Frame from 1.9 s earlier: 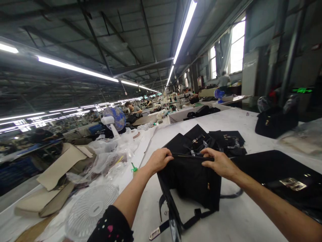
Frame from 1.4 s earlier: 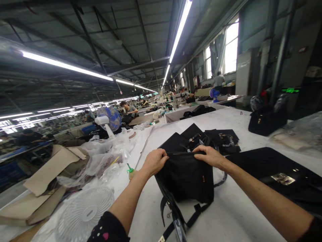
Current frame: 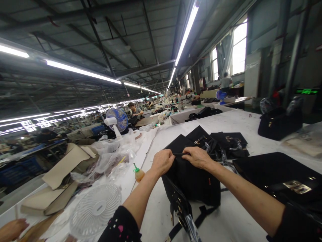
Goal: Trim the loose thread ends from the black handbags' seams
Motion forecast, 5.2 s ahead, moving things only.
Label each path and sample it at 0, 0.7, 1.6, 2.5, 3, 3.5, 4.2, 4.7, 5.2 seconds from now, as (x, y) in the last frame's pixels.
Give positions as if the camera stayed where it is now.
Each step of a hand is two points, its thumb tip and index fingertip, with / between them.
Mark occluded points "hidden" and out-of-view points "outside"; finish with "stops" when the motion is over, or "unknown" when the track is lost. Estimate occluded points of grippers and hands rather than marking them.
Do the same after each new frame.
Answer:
black handbag with gold hardware: (191, 185) (190, 188) (190, 190) (191, 191) (190, 190) (192, 191) (192, 191) (194, 180) (192, 183)
left hand: (173, 156)/(171, 159) (167, 164)/(167, 158) (168, 165)/(167, 159) (167, 165)/(169, 162) (169, 159)/(170, 162) stops
right hand: (183, 157)/(184, 157) (181, 157)/(182, 157) (171, 160)/(168, 159) (173, 158)/(173, 160) (173, 157)/(173, 158) (177, 158)/(176, 156) (178, 180)/(178, 177) (178, 175)/(179, 176) (177, 173)/(175, 175)

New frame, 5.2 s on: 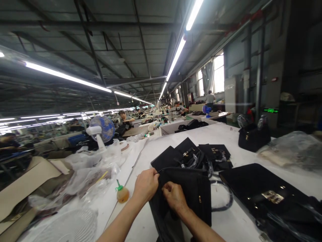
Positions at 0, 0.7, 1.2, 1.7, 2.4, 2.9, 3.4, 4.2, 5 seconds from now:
black handbag with gold hardware: (182, 200) (183, 208) (183, 207) (183, 209) (181, 212) (180, 215) (181, 216) (177, 219) (176, 196)
left hand: (158, 174)/(158, 178) (157, 176)/(157, 179) (156, 177)/(157, 180) (157, 176)/(157, 180) (157, 178)/(158, 181) (156, 180)/(158, 181) (151, 176)/(153, 183) (148, 191)/(150, 190) (121, 204)/(126, 197)
right hand: (166, 189)/(164, 192) (168, 192)/(167, 193) (168, 195)/(168, 195) (171, 191)/(169, 193) (167, 172)/(162, 164) (163, 176)/(163, 176) (162, 176)/(159, 176) (157, 181)/(157, 180) unknown

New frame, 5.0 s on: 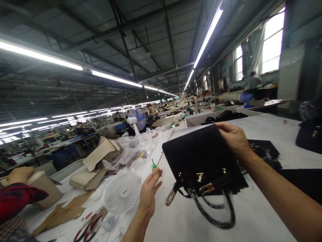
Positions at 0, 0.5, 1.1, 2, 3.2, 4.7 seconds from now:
black handbag with gold hardware: (203, 178) (203, 168) (186, 185) stops
left hand: (158, 173)/(160, 170) (171, 190)/(174, 185) (166, 192)/(166, 180) (166, 183)/(168, 179) (163, 180)/(165, 175) (166, 170)/(167, 172)

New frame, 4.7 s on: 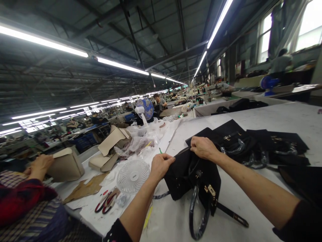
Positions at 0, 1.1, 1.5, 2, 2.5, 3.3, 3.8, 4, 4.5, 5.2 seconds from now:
black handbag with gold hardware: (193, 176) (192, 178) (193, 178) (195, 178) (195, 176) (196, 176) (206, 185) (201, 183) (206, 171) (206, 171)
left hand: (174, 159)/(174, 161) (184, 155)/(183, 155) (187, 153)/(187, 153) (192, 152)/(191, 153) (192, 151)/(194, 150) (198, 148)/(193, 150) (182, 153)/(180, 157) (184, 155)/(180, 151) (249, 224)/(263, 192) (239, 224)/(233, 211)
right hand: (191, 148)/(194, 149) (192, 147)/(195, 148) (192, 147)/(195, 149) (200, 149)/(199, 151) (201, 146)/(202, 147) (199, 145)/(202, 145) (217, 160)/(215, 152) (213, 173)/(217, 156) (240, 138)/(238, 138) (227, 143)/(228, 136)

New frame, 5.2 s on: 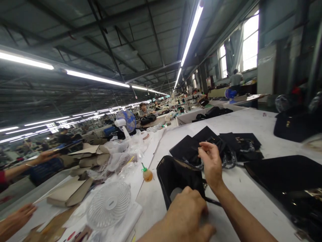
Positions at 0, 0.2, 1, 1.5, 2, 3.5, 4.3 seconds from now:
black handbag with gold hardware: (180, 182) (179, 191) (177, 195) (179, 195) (180, 194) (178, 191) (179, 191)
left hand: (216, 233)/(211, 219) (184, 198)/(181, 203) (175, 169)/(174, 168) (176, 164)/(175, 165) (178, 161)/(176, 163) (166, 159)/(165, 160) (165, 168)/(162, 158)
right hand: (199, 152)/(200, 145) (181, 176)/(183, 155) (189, 175)/(191, 168) (191, 169)/(193, 167) (193, 163)/(195, 164) (179, 160)/(181, 160) (173, 163)/(174, 162)

